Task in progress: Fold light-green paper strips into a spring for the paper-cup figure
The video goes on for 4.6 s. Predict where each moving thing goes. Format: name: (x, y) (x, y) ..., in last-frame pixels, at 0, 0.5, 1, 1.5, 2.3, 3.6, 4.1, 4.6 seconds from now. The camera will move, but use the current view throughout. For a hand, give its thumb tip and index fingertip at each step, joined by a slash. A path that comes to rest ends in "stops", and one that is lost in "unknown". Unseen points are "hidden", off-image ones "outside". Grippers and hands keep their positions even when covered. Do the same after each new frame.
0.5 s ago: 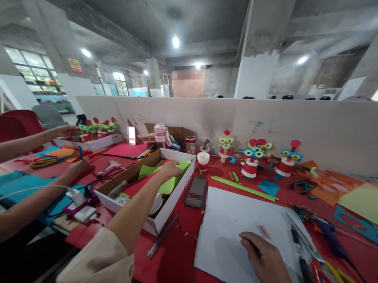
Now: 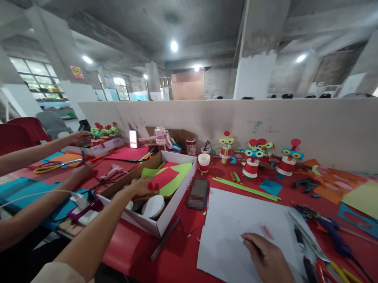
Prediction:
light-green paper sheet: (174, 179) (174, 178) (171, 174) (157, 161) (151, 159) (174, 171) (177, 173) (177, 173)
red paper sheet: (159, 180) (160, 182) (165, 180) hidden hidden (173, 183) (176, 196) (176, 196)
left hand: (154, 194)/(155, 183) (149, 202)/(157, 187) (148, 189)/(150, 187) (133, 177)/(135, 172) (133, 177)/(136, 157) (153, 184)/(149, 188) (162, 186)/(154, 195) (221, 219)/(222, 216)
right hand: (245, 240)/(240, 238) (246, 238)/(241, 238) (247, 238)/(242, 237) (248, 238)/(242, 236) (247, 239)/(242, 237) (307, 273)/(292, 260) outside/(327, 272) outside/(333, 276)

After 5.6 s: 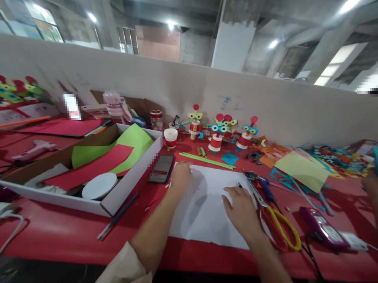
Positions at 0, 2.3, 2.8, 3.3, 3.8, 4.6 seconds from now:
light-green paper strip: (207, 161) (207, 161) (207, 161) (197, 158) (189, 150) (127, 137)
light-green paper strip: (209, 160) (209, 160) (209, 160) (199, 157) (191, 150) (132, 137)
light-green paper sheet: (131, 149) (123, 151) (131, 149) stops
red paper sheet: (94, 167) (98, 157) (93, 160) stops
left hand: (189, 170)/(193, 166) (65, 168)/(84, 160) (106, 175)/(113, 167) (99, 164)/(104, 155) (188, 198)/(196, 197) (187, 160)/(188, 160)
right hand: (226, 195)/(223, 190) (196, 188)/(195, 192) (196, 188)/(195, 192) (212, 162)/(209, 161) (209, 154)/(207, 154) (227, 171)/(220, 172)

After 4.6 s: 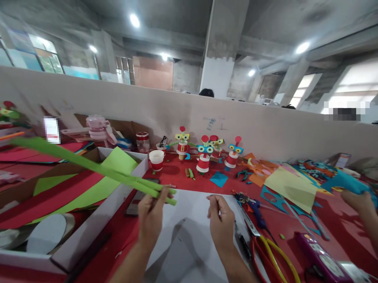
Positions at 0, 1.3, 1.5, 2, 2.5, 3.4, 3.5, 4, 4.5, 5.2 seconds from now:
light-green paper strip: (97, 168) (142, 162) (142, 167) (138, 193) (141, 205) (153, 192) (153, 193) (155, 190) (158, 177) (161, 178)
light-green paper strip: (103, 168) (151, 168) (150, 170) (206, 148) (218, 150) (231, 149) (231, 150) (225, 155) (227, 156) (218, 167)
left hand: (168, 188)/(170, 187) (186, 199)/(187, 202) (186, 198)/(185, 206) (189, 195)/(190, 196) (192, 195)/(193, 197) (195, 195)/(194, 196) (198, 199)/(195, 196) (199, 201)/(193, 197) (196, 201)/(189, 191) (191, 198)/(191, 195)
right hand: (211, 197)/(205, 198) (207, 206)/(209, 190) (185, 206)/(178, 195) (195, 196)/(192, 198) (196, 196)/(195, 198) (198, 198)/(198, 198) (198, 199)/(198, 198) (197, 200)/(198, 200) (195, 200)/(194, 203) (195, 199)/(194, 203)

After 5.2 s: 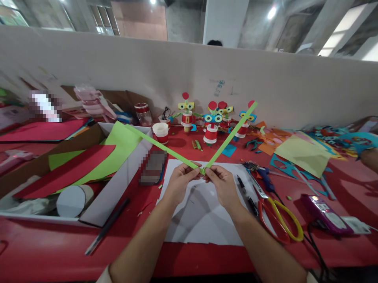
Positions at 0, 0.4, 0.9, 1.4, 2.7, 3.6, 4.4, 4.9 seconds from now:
light-green paper strip: (168, 151) (166, 151) (166, 155) (160, 158) (161, 163) (98, 212) (173, 164) (175, 156)
light-green paper strip: (231, 137) (231, 133) (236, 126) (234, 122) (206, 117) (186, 129) (197, 161) (197, 161)
left hand: (201, 169)/(201, 166) (203, 172)/(200, 166) (205, 172)/(200, 166) (206, 173)/(201, 169) (203, 171)/(198, 167) (189, 165)/(189, 166) (209, 182)/(208, 179) (201, 191)/(201, 188)
right hand: (206, 169)/(205, 173) (205, 170)/(204, 174) (205, 170)/(204, 173) (205, 170)/(204, 174) (205, 174)/(203, 167) (211, 170)/(209, 172) (251, 177)/(247, 174) (266, 182)/(270, 182)

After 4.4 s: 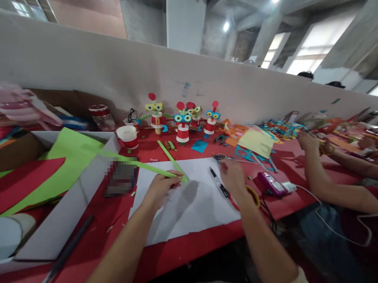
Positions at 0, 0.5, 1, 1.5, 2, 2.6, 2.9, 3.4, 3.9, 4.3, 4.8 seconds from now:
light-green paper strip: (145, 166) (147, 158) (149, 154) (150, 154) (151, 151) (152, 151) (151, 151) (153, 152) (85, 180) (60, 197) (63, 188)
light-green paper strip: (172, 160) (172, 160) (172, 160) (172, 160) (172, 160) (172, 160) (172, 160) (172, 160) (172, 160) (170, 158) (181, 105)
blue hot glue gun: (223, 160) (227, 166) (209, 174) (190, 186) (190, 185) (192, 185) (192, 184) (204, 166) (227, 156) stops
left hand: (184, 177)/(183, 175) (178, 187)/(177, 184) (176, 188)/(177, 186) (176, 187)/(177, 185) (176, 187)/(178, 184) (176, 187)/(178, 185) (175, 188)/(177, 185) (176, 187)/(178, 185) (154, 161)/(149, 158) (149, 159)/(147, 159) (147, 159)/(144, 160)
right hand: (220, 165)/(217, 163) (232, 167)/(235, 167) (222, 169)/(218, 169) (203, 187)/(204, 179) (202, 187)/(202, 176) (201, 187)/(203, 176) (201, 186)/(203, 175) (209, 169)/(211, 164) (227, 153)/(226, 150) (182, 174)/(184, 174) (190, 153)/(191, 155)

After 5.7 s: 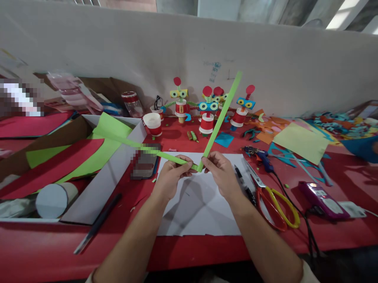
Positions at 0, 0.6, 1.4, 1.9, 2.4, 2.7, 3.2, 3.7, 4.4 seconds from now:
light-green paper strip: (155, 152) (156, 152) (154, 154) (148, 154) (137, 161) (140, 160) (81, 218) (110, 182) (131, 166)
light-green paper strip: (220, 120) (223, 116) (224, 110) (212, 115) (202, 104) (202, 108) (221, 75) (215, 71) (210, 85)
left hand: (195, 163)/(190, 163) (195, 163)/(190, 164) (202, 170)/(196, 165) (199, 169)/(193, 164) (196, 165)/(189, 161) (197, 165)/(190, 162) (192, 171)/(196, 156) (165, 153)/(154, 139) (180, 158)/(184, 148)
right hand: (202, 158)/(205, 162) (202, 158)/(206, 163) (203, 158)/(205, 162) (205, 156)/(203, 159) (197, 163)/(196, 165) (197, 164)/(197, 165) (201, 166)/(200, 166) (199, 169)/(199, 171) (199, 165)/(199, 166)

